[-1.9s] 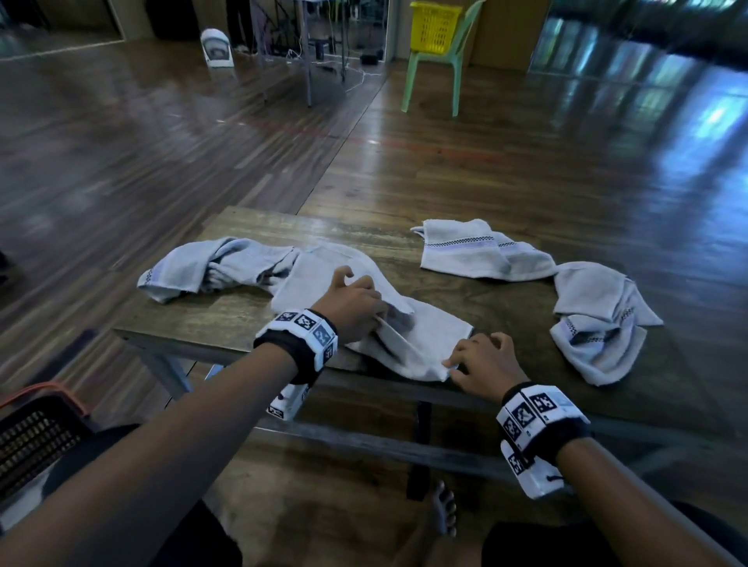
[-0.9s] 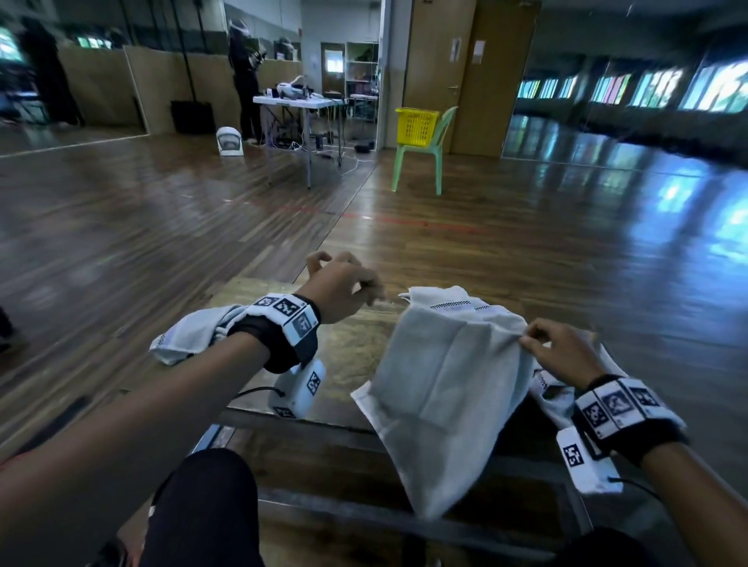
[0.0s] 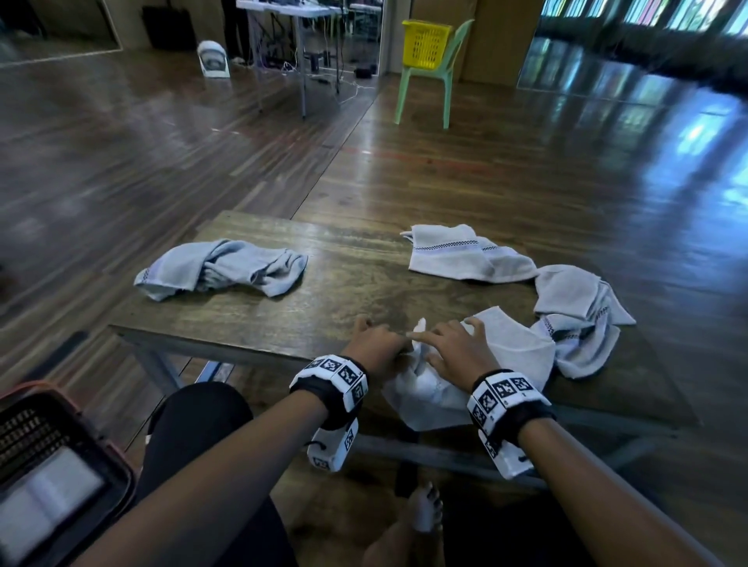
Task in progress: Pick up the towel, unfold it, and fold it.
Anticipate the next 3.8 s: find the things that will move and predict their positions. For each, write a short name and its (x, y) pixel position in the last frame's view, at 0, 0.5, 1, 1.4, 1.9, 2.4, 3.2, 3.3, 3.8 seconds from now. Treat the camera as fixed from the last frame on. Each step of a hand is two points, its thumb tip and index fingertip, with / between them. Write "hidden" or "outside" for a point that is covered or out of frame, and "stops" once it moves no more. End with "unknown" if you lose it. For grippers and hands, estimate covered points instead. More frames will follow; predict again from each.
white towel with checkered stripe: (462, 380) (434, 367) (497, 340) (517, 292) (507, 295) (519, 259) (530, 107) (496, 131) (442, 230)
left hand: (399, 353)/(398, 356) (356, 325)/(357, 328) (420, 227)/(412, 218) (585, 202)/(540, 199) (556, 126)/(535, 133) (441, 147)/(385, 168) outside outside (336, 40)/(330, 38)
right hand: (430, 351)/(411, 332) (487, 289)/(487, 290) (598, 203)/(596, 208) (620, 89)/(619, 89) (653, 31)/(644, 35) outside outside outside (616, 63)/(610, 60)

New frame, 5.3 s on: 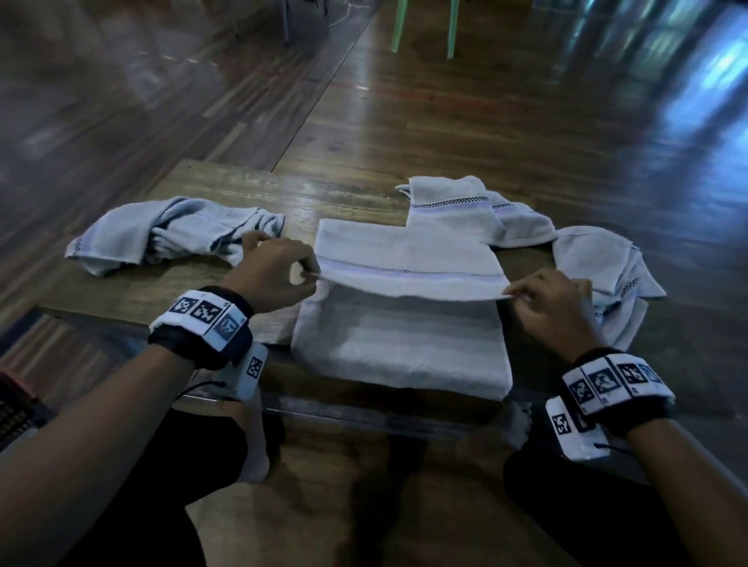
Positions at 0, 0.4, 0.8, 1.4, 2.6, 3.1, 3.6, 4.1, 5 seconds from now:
white towel with checkered stripe: (407, 304) (403, 310) (399, 300) (396, 303) (402, 325) (439, 354) (411, 303) (398, 336) (406, 317)
left hand: (317, 279)/(312, 277) (308, 326)/(307, 321) (305, 283)/(306, 288) (295, 340)/(299, 334) (271, 294)/(273, 288) (202, 173)/(228, 164) (287, 197)/(294, 193) (297, 328)/(299, 323) (302, 302)/(305, 296)
right hand: (519, 301)/(509, 296) (495, 345)/(481, 341) (489, 310)/(481, 308) (502, 362)/(495, 359) (554, 337)/(550, 327) outside (571, 234)/(570, 228) (499, 366)/(489, 362) (530, 327)/(526, 316)

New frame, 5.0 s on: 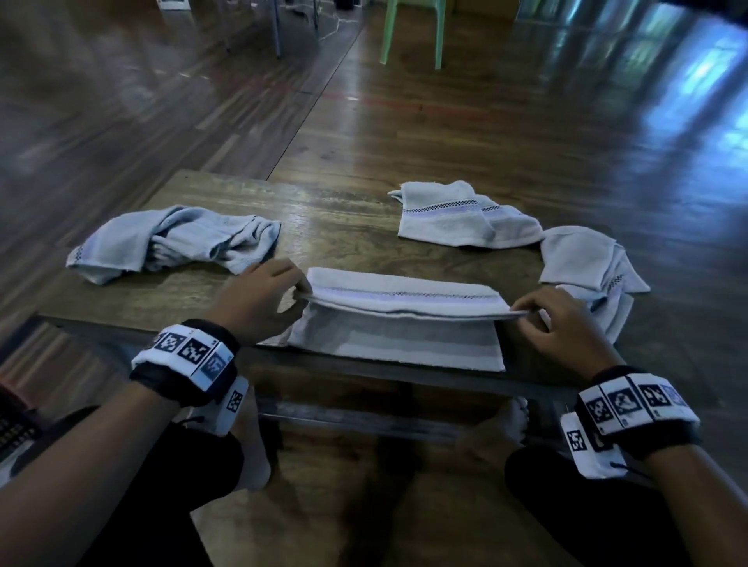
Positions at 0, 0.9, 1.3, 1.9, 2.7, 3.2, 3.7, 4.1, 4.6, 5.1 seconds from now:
white towel with checkered stripe: (401, 316) (399, 317) (399, 320) (404, 329) (399, 352) (399, 351) (399, 351) (405, 350) (348, 312) (340, 305)
left hand: (300, 304)/(303, 298) (301, 334)/(310, 331) (291, 352)/(306, 335) (287, 295)/(279, 296) (324, 301)/(325, 289) (328, 299)/(328, 298) (310, 291)/(310, 284) (366, 341)/(355, 322) (336, 306)/(339, 285) (401, 393)/(405, 347)
right hand: (521, 323)/(516, 312) (494, 375)/(490, 356) (492, 378)/(490, 361) (542, 314)/(532, 312) (480, 311)/(473, 301) (460, 308)/(458, 310) (493, 314)/(491, 313) (459, 349)/(459, 333) (459, 317)/(456, 305) (439, 307)/(440, 300)

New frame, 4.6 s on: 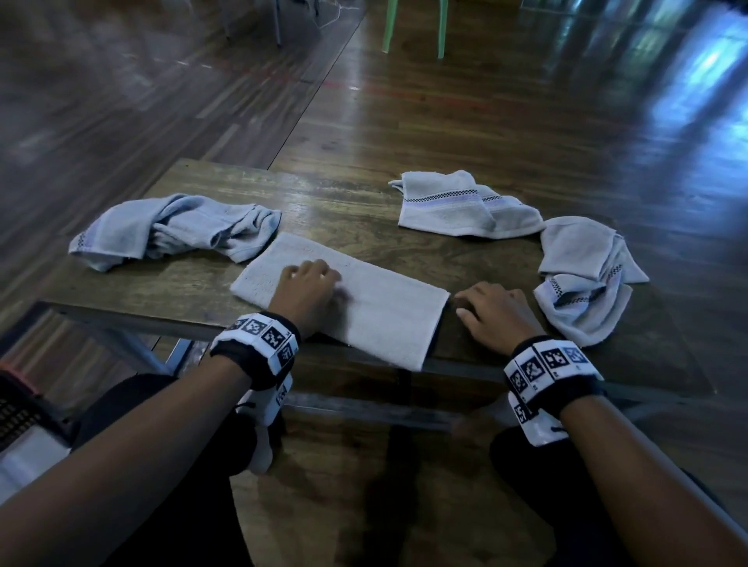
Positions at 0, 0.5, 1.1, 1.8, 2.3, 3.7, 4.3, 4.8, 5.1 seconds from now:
white towel with checkered stripe: (348, 299) (340, 293) (369, 291) (398, 302) (378, 312) (394, 341) stops
left hand: (337, 293)/(339, 272) (400, 379)/(405, 335) (442, 333)/(437, 324) (363, 290)/(348, 298) (332, 295)/(323, 296) (346, 292)/(345, 290) (366, 298)/(366, 296) (362, 297)/(359, 296) (363, 293)/(357, 291)
right hand: (458, 305)/(456, 293) (438, 295)/(440, 288) (475, 274)/(473, 268) (419, 245)/(418, 238) (384, 256)/(388, 257) (426, 292)/(427, 289) (427, 296)/(425, 293) (422, 299)/(422, 296) (422, 292)/(423, 290)

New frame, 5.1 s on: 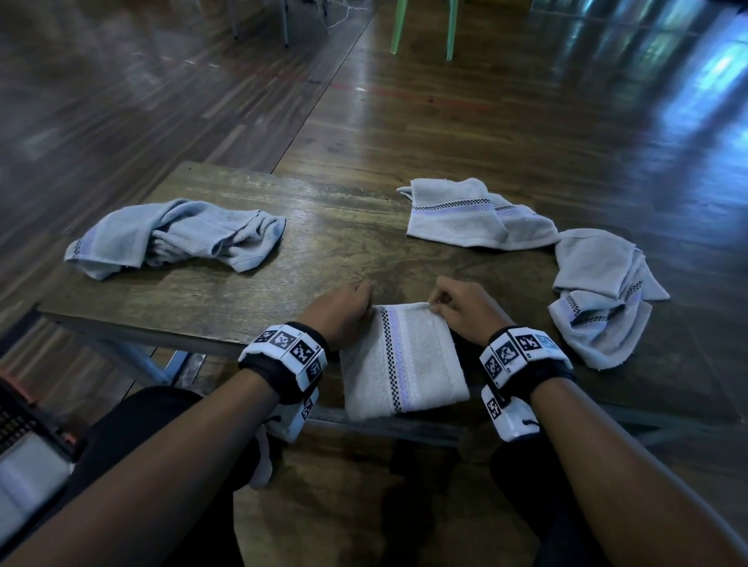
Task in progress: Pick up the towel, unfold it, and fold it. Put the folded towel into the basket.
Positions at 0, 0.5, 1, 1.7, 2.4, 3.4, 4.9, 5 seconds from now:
white towel with checkered stripe: (403, 359) (409, 361) (406, 335) (396, 331) (397, 335) (359, 346) outside outside
left hand: (369, 307)/(364, 306) (399, 341)/(401, 324) (401, 327)/(388, 294) (365, 313)/(354, 292) (362, 320)/(342, 331) (290, 354)/(300, 343) outside outside
right hand: (432, 308)/(434, 306) (434, 321)/(426, 311) (421, 328)/(426, 297) (433, 323)/(436, 302) (433, 332)/(448, 350) (419, 351)/(407, 351) outside outside

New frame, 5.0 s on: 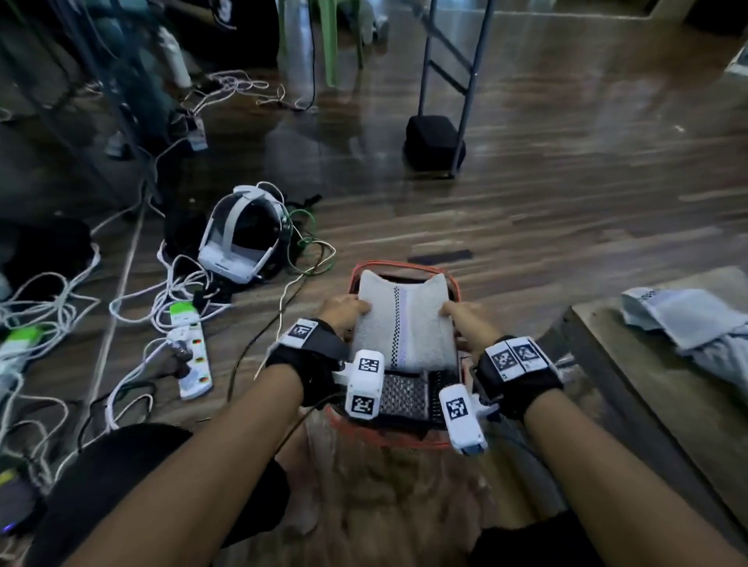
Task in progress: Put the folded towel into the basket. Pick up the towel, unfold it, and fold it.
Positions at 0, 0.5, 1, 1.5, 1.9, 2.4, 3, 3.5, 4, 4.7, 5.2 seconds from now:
white towel with checkered stripe: (404, 320) (400, 340) (395, 333) (395, 334) (395, 336) (406, 339) stops
pale grey towel with checkered stripe: (695, 327) (695, 327) (695, 327) (695, 327) (695, 327) (695, 327) (695, 327) (695, 327) (695, 327) (720, 337) (701, 335)
left hand: (375, 307)/(377, 306) (379, 340)/(383, 339) (372, 330)/(367, 327) (384, 332)/(380, 314) (387, 336)/(383, 318) (386, 340)/(378, 327) (445, 264)/(427, 266) outside/(712, 317) outside (717, 359)/(709, 338) (698, 330)/(671, 321)
right hand: (436, 310)/(437, 317) (423, 342)/(421, 349) (417, 332)/(417, 337) (403, 341)/(410, 323) (402, 342)/(411, 325) (405, 351)/(411, 333) (517, 303)/(518, 302) outside outside outside (714, 342)/(702, 312)

